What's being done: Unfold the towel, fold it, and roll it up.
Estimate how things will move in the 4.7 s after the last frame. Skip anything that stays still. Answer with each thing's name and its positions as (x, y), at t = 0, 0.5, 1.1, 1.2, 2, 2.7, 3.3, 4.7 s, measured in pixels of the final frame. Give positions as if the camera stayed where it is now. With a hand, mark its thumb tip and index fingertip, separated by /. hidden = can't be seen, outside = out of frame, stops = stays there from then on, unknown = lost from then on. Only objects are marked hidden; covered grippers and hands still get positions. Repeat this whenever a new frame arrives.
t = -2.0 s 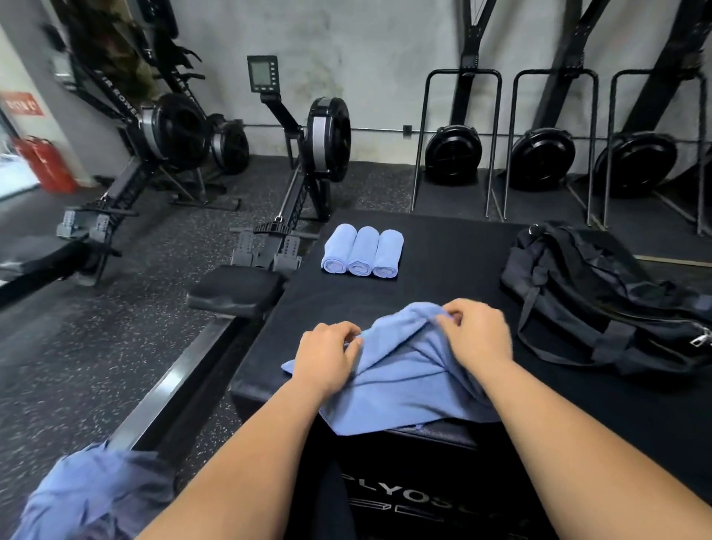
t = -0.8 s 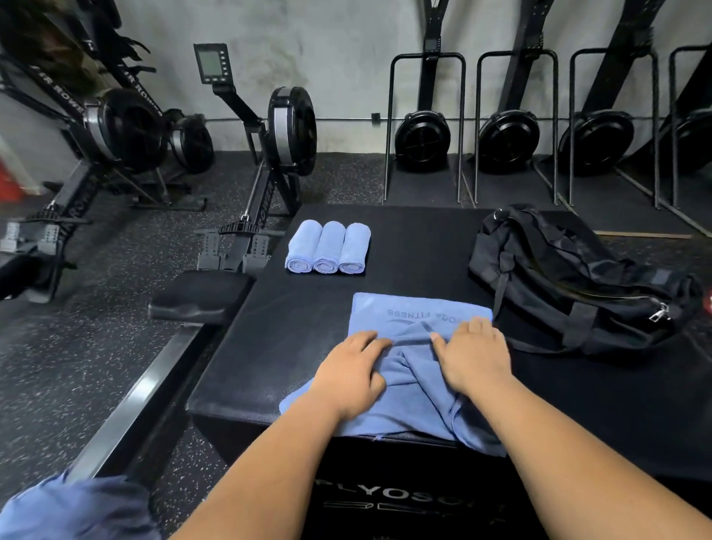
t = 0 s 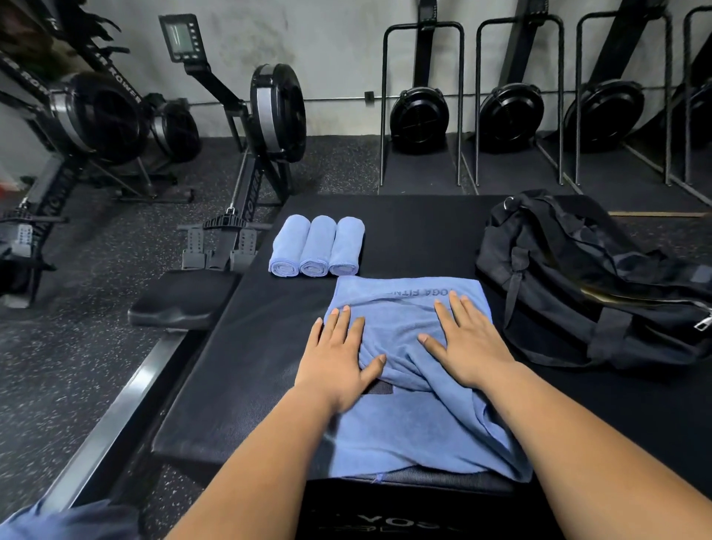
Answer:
light blue towel: (407, 374) (400, 370) (403, 387) (403, 390) (409, 401) (415, 409) (394, 413) (395, 404)
left hand: (382, 354)/(359, 313) (368, 375)/(367, 342) (365, 460)/(375, 424) (370, 461)/(379, 411) (344, 451)/(367, 424) (359, 422)/(349, 422) (348, 434)/(344, 437) (353, 447)/(345, 441)
right hand: (422, 334)/(442, 298) (422, 387)/(423, 342) (475, 407)/(461, 400) (493, 404)/(482, 394) (479, 436)/(494, 437) (467, 448)/(480, 444) (452, 432)/(460, 443) (435, 445)/(446, 442)

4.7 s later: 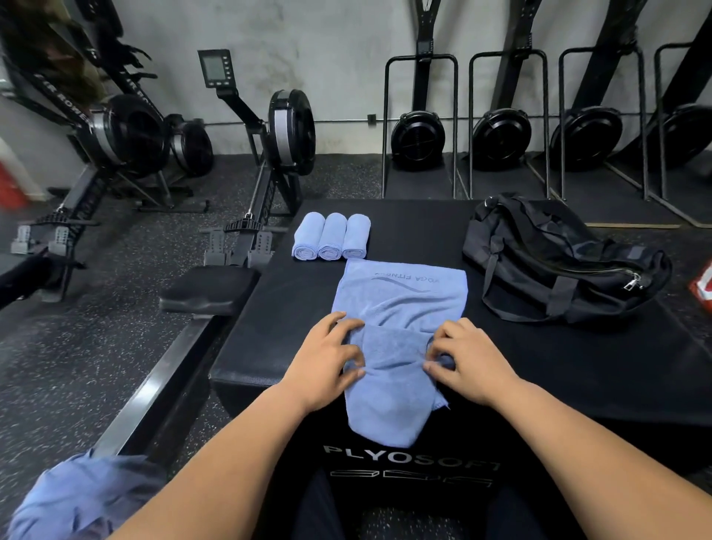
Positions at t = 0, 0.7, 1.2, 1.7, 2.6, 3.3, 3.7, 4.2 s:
light blue towel: (396, 338) (403, 326) (405, 309) (404, 311) (406, 309) (411, 361) stops
left hand: (365, 370)/(359, 367) (381, 377)/(375, 356) (364, 315)/(348, 333) (367, 363)/(366, 324) (373, 351)/(376, 333) (343, 336)/(339, 344) (338, 307)/(333, 311) (335, 283)/(336, 287)
right hand: (426, 367)/(435, 365) (426, 387)/(431, 364) (445, 324)/(453, 333) (460, 354)/(458, 342) (456, 347)/(460, 346) (490, 340)/(490, 339) (482, 308)/(474, 306) (466, 293)/(462, 288)

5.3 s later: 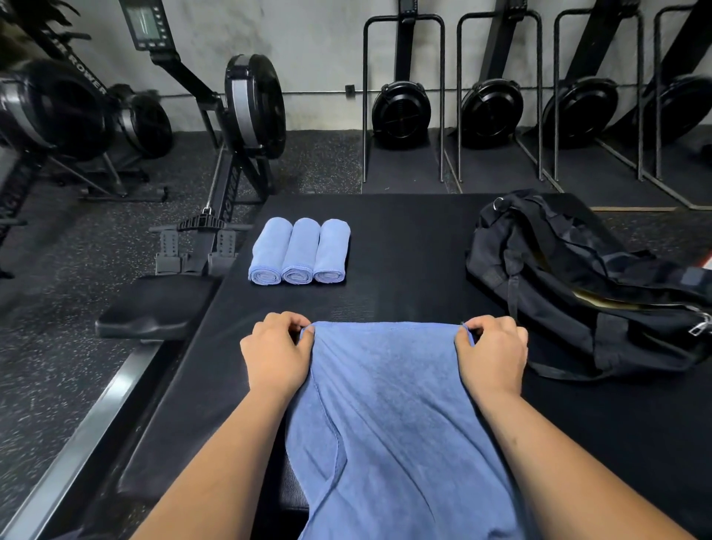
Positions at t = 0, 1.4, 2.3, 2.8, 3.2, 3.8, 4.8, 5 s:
light blue towel: (398, 429) (439, 372) (455, 396) (515, 461) outside (412, 452) (399, 403) (401, 399)
left hand: (308, 327)/(308, 329) (225, 190)/(232, 197) (167, 168)/(177, 179) (5, 194)/(63, 205) (236, 336)/(236, 342) (289, 355)/(297, 341) (377, 352)/(348, 315) (372, 351)/(351, 324)
right hand: (466, 330)/(468, 331) (673, 244)/(690, 238) outside outside (623, 344)/(622, 340) (516, 350)/(515, 342) (415, 351)/(438, 316) (422, 348)/(436, 321)

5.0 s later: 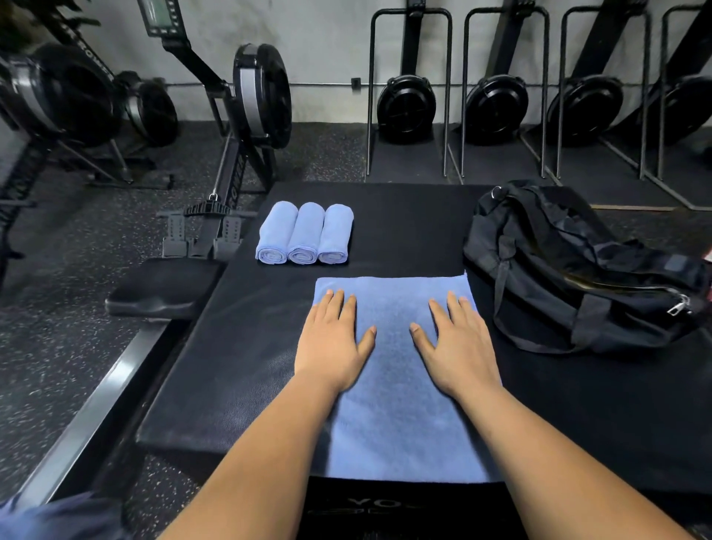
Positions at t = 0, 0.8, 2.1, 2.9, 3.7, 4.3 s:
light blue towel: (397, 370) (398, 380) (400, 375) (398, 369) (404, 427) (407, 381)
left hand: (371, 325)/(352, 301) (358, 431)/(346, 372) (330, 440)/(335, 423) (305, 404)/(306, 387) (288, 437)/(253, 481) (305, 328)/(308, 350)
right hand: (417, 323)/(432, 300) (437, 433)/(440, 374) (473, 463)/(475, 438) (485, 454)/(493, 433) (519, 444)/(558, 492) (497, 344)/(493, 358)

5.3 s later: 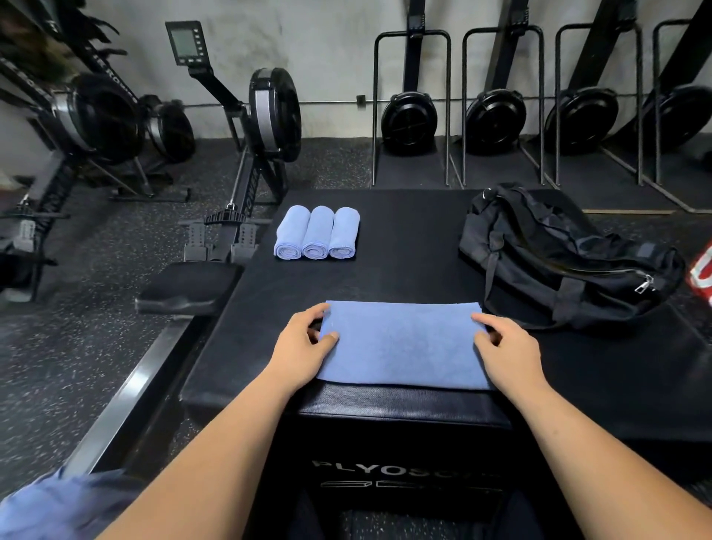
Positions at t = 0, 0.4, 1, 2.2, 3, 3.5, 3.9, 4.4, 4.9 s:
light blue towel: (403, 343) (404, 346) (404, 345) (423, 333) (404, 329) (408, 333) (408, 331) (410, 325) (408, 324)
left hand: (334, 335)/(330, 305) (326, 354)/(333, 330) (374, 346)/(363, 310) (365, 341)/(361, 315) (374, 351)/(375, 320) (369, 375)/(373, 353) (377, 386)/(368, 371) (368, 383)/(366, 371) (361, 363)/(360, 364)
right hand: (480, 338)/(473, 319) (487, 365)/(477, 344) (419, 347)/(425, 312) (386, 315)/(407, 301) (392, 352)/(400, 315) (433, 401)/(436, 372) (435, 391)/(444, 380) (441, 375)/(452, 372) (451, 372)/(456, 374)

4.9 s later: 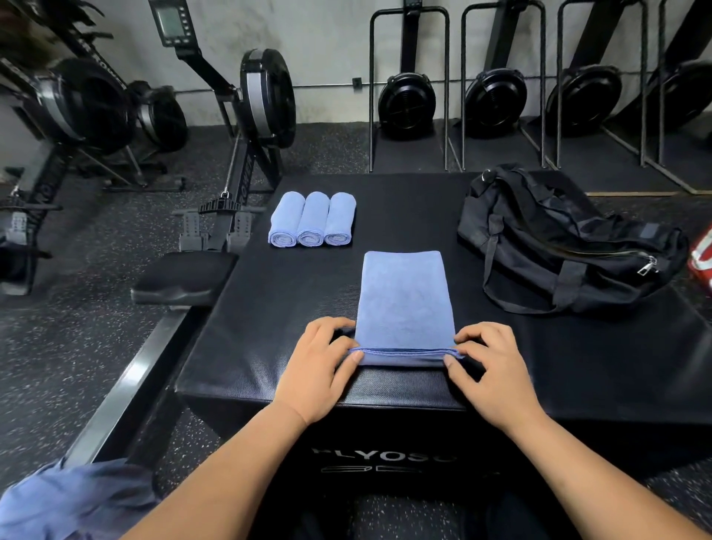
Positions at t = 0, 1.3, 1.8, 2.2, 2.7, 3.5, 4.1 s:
light blue towel: (405, 310) (405, 306) (407, 313) (407, 310) (407, 320) (406, 313) (410, 324)
left hand: (357, 350)/(356, 351) (357, 344)/(359, 338) (356, 343)/(353, 334) (365, 352)/(361, 329) (359, 344)/(359, 345) (368, 352)/(366, 323) (361, 332)/(363, 332)
right hand: (449, 357)/(454, 359) (451, 355)/(452, 346) (450, 354)/(456, 346) (450, 363)/(452, 344) (454, 348)/(456, 348) (449, 356)/(450, 328) (453, 345)/(452, 328)

